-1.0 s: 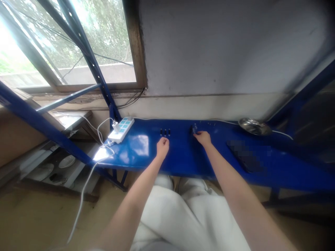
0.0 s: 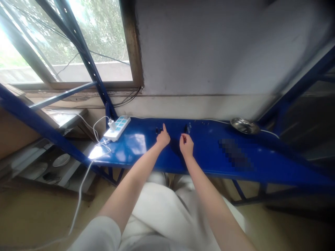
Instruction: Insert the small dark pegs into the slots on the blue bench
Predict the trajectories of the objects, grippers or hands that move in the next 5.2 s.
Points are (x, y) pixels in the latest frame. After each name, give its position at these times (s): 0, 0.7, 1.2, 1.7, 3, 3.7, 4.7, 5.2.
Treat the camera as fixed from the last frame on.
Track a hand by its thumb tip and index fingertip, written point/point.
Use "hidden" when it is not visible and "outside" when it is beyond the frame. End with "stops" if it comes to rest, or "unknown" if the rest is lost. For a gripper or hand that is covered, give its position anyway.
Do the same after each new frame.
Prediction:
small dark peg: hidden hidden (174, 125) (167, 127) (175, 126) (168, 127) (185, 127) (190, 135)
left hand: (168, 134)/(163, 125) (168, 133)/(169, 133) (176, 125)/(179, 125) (170, 125)/(171, 126) (164, 122)/(165, 128) (166, 124)/(167, 126) (158, 139)/(158, 137) (159, 144)/(161, 143)
right hand: (182, 137)/(181, 135) (182, 137)/(180, 135) (187, 128)/(180, 134) (181, 123)/(180, 135) (180, 124)/(179, 126) (169, 129)/(167, 129) (181, 127)/(183, 130) (189, 135)/(190, 136)

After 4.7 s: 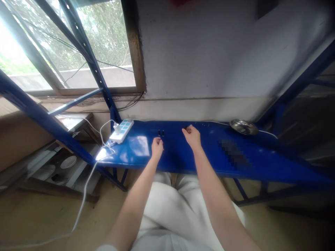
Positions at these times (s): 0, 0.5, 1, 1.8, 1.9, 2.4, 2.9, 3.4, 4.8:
small dark peg: (186, 129) (191, 136) (188, 136) (191, 136) (191, 136) (191, 136) (190, 133) (190, 133) hidden
small dark peg: (163, 133) (163, 133) (163, 133) (163, 133) (163, 133) (163, 133) hidden hidden (173, 132)
left hand: (161, 141)/(161, 139) (162, 145)/(164, 144) (162, 146)/(164, 145) (162, 147)/(164, 145) (162, 147)/(164, 145) (166, 141)/(164, 133) (167, 134)/(163, 128) (164, 136)/(165, 133) (168, 129)/(170, 130)
right hand: (183, 129)/(185, 132) (190, 136)/(191, 138) (186, 136)/(187, 136) (190, 137)/(190, 138) (191, 136)/(190, 138) (190, 138)/(193, 137) (180, 140)/(179, 140) (175, 140)/(173, 140) (178, 132)/(179, 132)

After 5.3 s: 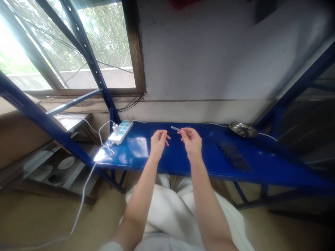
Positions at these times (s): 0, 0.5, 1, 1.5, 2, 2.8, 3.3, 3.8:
small dark peg: (175, 129) (169, 133) (168, 133) (169, 135) (177, 133) (189, 139) stops
left hand: (166, 131)/(167, 133) (167, 132)/(168, 134) (166, 133)/(170, 132) (167, 135)/(169, 134) (166, 138)/(166, 130) (164, 149)/(166, 147) stops
right hand: (181, 131)/(181, 130) (173, 135)/(172, 135) (170, 137)/(170, 139) (169, 137)/(171, 139) (173, 133)/(174, 134) (186, 139)/(187, 140) (186, 139)/(187, 140) (190, 140)/(190, 141)

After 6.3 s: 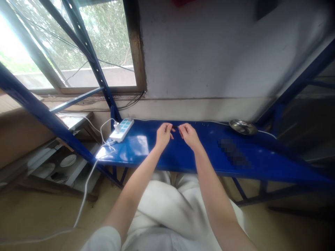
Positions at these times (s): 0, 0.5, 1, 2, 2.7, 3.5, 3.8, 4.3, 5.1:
small dark peg: (169, 129) (177, 128) (177, 127) (176, 127) (172, 127) (190, 139) stops
left hand: (171, 124)/(172, 128) (170, 123)/(170, 131) (173, 126)/(173, 128) (166, 121)/(164, 125) (169, 123)/(170, 127) (166, 142)/(168, 145) stops
right hand: (180, 125)/(180, 131) (179, 127)/(180, 128) (180, 121)/(181, 133) (178, 130)/(178, 130) (173, 131)/(175, 133) (188, 140)/(189, 141) (187, 139)/(187, 141) (187, 139)/(187, 140) (190, 141)/(192, 139)

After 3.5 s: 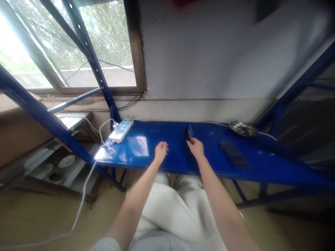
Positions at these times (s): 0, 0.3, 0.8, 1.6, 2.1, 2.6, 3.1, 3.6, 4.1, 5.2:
small dark peg: (190, 140) (189, 141) (189, 141) (191, 141) (192, 142) (191, 141) (186, 139) (184, 136) (183, 137) (157, 133)
left hand: (165, 143)/(168, 147) (166, 144)/(168, 148) (166, 144)/(168, 148) (166, 144)/(169, 148) (182, 149)/(183, 141) (186, 143)/(188, 138) (185, 140)/(186, 139) (186, 137)/(186, 136) (185, 137)/(186, 136) (159, 130)/(159, 129)

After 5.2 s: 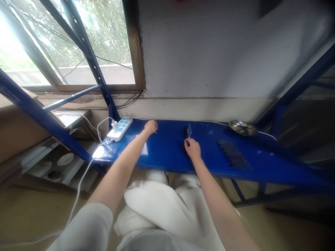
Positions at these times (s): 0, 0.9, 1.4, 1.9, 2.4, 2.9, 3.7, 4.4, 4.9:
small dark peg: hidden hidden hidden hidden hidden (182, 136) (166, 133) (164, 132) hidden
left hand: (157, 129)/(158, 128) (154, 131)/(154, 129) (154, 130)/(153, 129) (156, 124)/(156, 122) (181, 140)/(185, 131) (182, 135)/(183, 135) (169, 133)/(168, 133) (167, 131)/(166, 130) (167, 131)/(166, 131)
right hand: (186, 141)/(184, 141) (186, 141)/(185, 141) (186, 141)/(185, 142) (187, 141)/(185, 141) (190, 141)/(188, 141) (189, 142)/(189, 138) (186, 141)/(186, 138) (182, 130)/(182, 130) (180, 129)/(181, 130)

